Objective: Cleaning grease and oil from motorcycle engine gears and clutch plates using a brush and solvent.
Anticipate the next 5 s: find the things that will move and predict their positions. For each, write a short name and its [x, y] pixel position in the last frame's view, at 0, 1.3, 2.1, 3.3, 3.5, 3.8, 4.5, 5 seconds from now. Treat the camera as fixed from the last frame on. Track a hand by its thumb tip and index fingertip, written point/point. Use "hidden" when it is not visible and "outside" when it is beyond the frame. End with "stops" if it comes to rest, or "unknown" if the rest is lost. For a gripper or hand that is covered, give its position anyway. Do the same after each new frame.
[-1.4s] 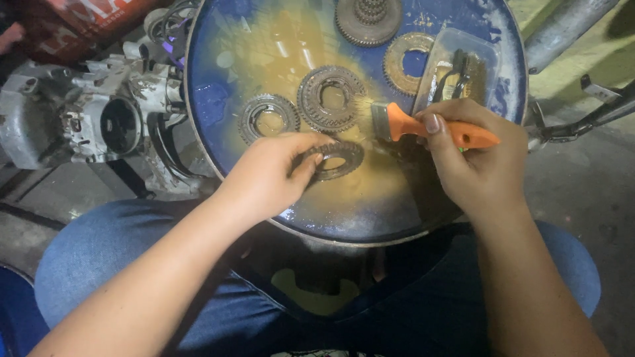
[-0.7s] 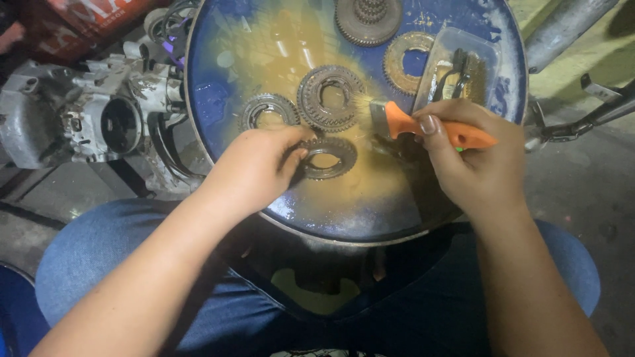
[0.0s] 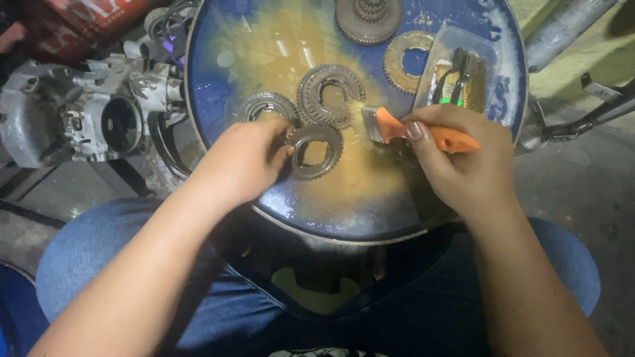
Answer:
dark steel ring gear: [316, 152] [322, 158] [336, 148] [342, 148] [350, 154] [354, 165] [353, 167] [346, 144]
orange-handled paintbrush: [408, 130] [421, 127] [448, 120] [468, 112] [472, 111] [465, 116] [411, 142] [401, 145]
left hand: [286, 150]/[290, 131] [298, 165]/[323, 142] [327, 157]/[326, 144] [324, 132]/[322, 137] [331, 139]/[329, 144] [335, 148]/[335, 151] [333, 150]/[336, 158] [320, 135]/[327, 137]
right hand: [415, 125]/[404, 127] [432, 113]/[422, 119] [468, 96]/[450, 110] [496, 85]/[470, 102] [507, 83]/[476, 101] [494, 86]/[469, 105] [422, 120]/[408, 135] [418, 118]/[400, 146]

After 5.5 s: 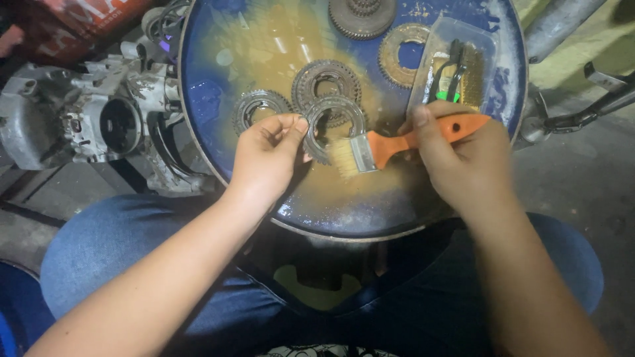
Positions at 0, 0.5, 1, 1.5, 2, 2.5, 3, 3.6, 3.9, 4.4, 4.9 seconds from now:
dark steel ring gear: [334, 129] [341, 143] [348, 155] [341, 142] [342, 138] [342, 143] [337, 146] stops
orange-handled paintbrush: [405, 143] [440, 125] [419, 130] [395, 144] [421, 143] [519, 76] [522, 55] [503, 57] [464, 74] [430, 86] [422, 102]
left hand: [304, 122]/[313, 128] [314, 130]/[321, 139] [322, 141]/[328, 143] [310, 132]/[324, 136] [311, 127]/[318, 132] [314, 131]/[323, 137] [311, 133]/[316, 141] [314, 135]/[319, 138] [313, 136]/[318, 139] stops
right hand: [420, 113]/[405, 133] [459, 96]/[438, 122] [434, 109]/[419, 120] [412, 121]/[394, 140] [435, 117]/[418, 136] [555, 53]/[532, 69] [524, 77]/[521, 55] [508, 76]/[501, 57] [474, 82]/[469, 70] [406, 118]/[427, 92] [441, 109]/[460, 113]

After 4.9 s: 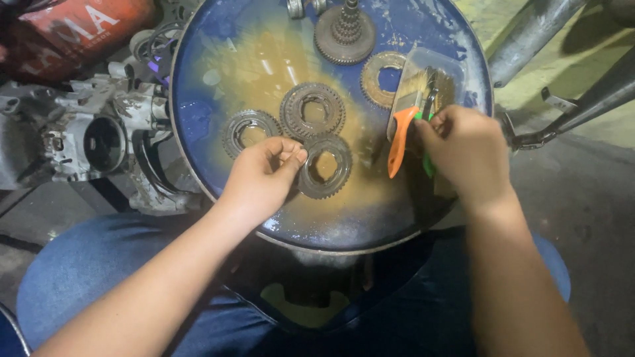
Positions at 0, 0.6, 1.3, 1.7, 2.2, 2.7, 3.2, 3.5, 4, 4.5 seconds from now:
small black scrubbing brush: [432, 103] [436, 113] [412, 140] [367, 191] [365, 192] [370, 185] [369, 182] [366, 187] [367, 182] [355, 185]
right hand: [419, 128]/[437, 132] [447, 133]/[460, 140] [415, 131]/[417, 141] [356, 194]/[374, 197] [350, 191]/[381, 199] [357, 187]/[391, 199] [365, 177]/[390, 178] [351, 188]/[373, 184] [364, 177]/[386, 176] [359, 179]/[380, 172]

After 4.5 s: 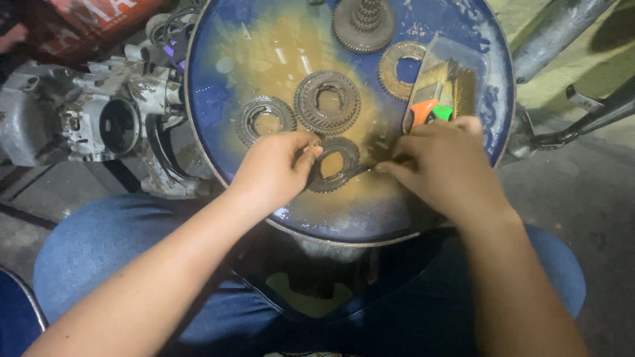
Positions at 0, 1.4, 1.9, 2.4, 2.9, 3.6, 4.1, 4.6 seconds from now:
small black scrubbing brush: [395, 161] [388, 159] [391, 160] [384, 174] [381, 154] [369, 138] [354, 149] [358, 143]
left hand: [315, 148]/[319, 148] [317, 148]/[320, 144] [318, 148]/[321, 146] [320, 149]/[323, 145] [320, 150]/[315, 161] [318, 153]/[318, 164] [318, 153]/[318, 165] [317, 152]/[323, 153]
right hand: [374, 170]/[395, 164] [369, 172]/[388, 173] [378, 167]/[399, 171] [366, 183]/[387, 185] [373, 164]/[378, 157] [352, 154]/[363, 151] [343, 160]/[352, 162] [341, 160]/[349, 160]

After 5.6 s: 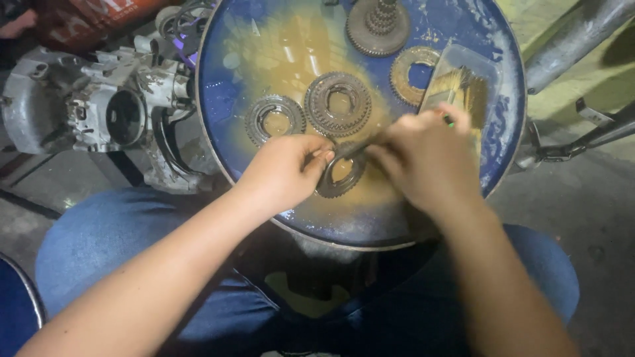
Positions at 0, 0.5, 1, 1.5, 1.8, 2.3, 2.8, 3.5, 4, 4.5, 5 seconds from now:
small black scrubbing brush: [379, 140] [360, 157] [346, 163] [359, 151] [346, 163] [368, 149] [382, 144] [373, 159] [388, 144] [379, 161] [375, 171]
left hand: [326, 152]/[332, 164] [324, 153]/[329, 158] [325, 152]/[324, 174] [327, 153]/[333, 154] [326, 154]/[327, 172] [325, 154]/[332, 161] [325, 154]/[330, 152] [327, 154]/[323, 170] [329, 155]/[321, 171] [328, 155]/[325, 167] [328, 155]/[329, 163]
right hand: [365, 150]/[379, 155] [348, 166]/[358, 164] [339, 170]/[352, 176] [356, 160]/[370, 165] [343, 169]/[353, 175] [361, 158]/[372, 157] [378, 153]/[376, 147] [367, 161]/[376, 163] [388, 151]/[387, 146] [380, 164]/[376, 155] [369, 173]/[384, 184]

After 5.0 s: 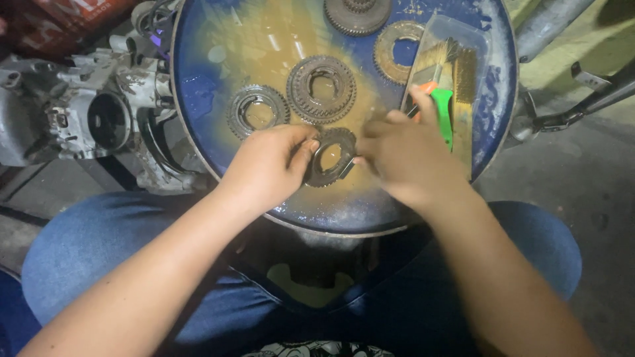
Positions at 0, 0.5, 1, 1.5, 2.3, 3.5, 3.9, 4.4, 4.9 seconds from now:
small black scrubbing brush: [363, 156] [363, 153] [372, 138] [366, 153] [367, 151] [340, 161] [335, 159] [334, 160] [345, 172]
right hand: [357, 158]/[373, 169] [361, 154]/[372, 161] [365, 142]/[374, 145] [366, 154]/[376, 156] [373, 147]/[379, 148] [336, 165]/[348, 163] [335, 166]/[339, 169] [330, 167]/[341, 169] [344, 179]/[358, 182]

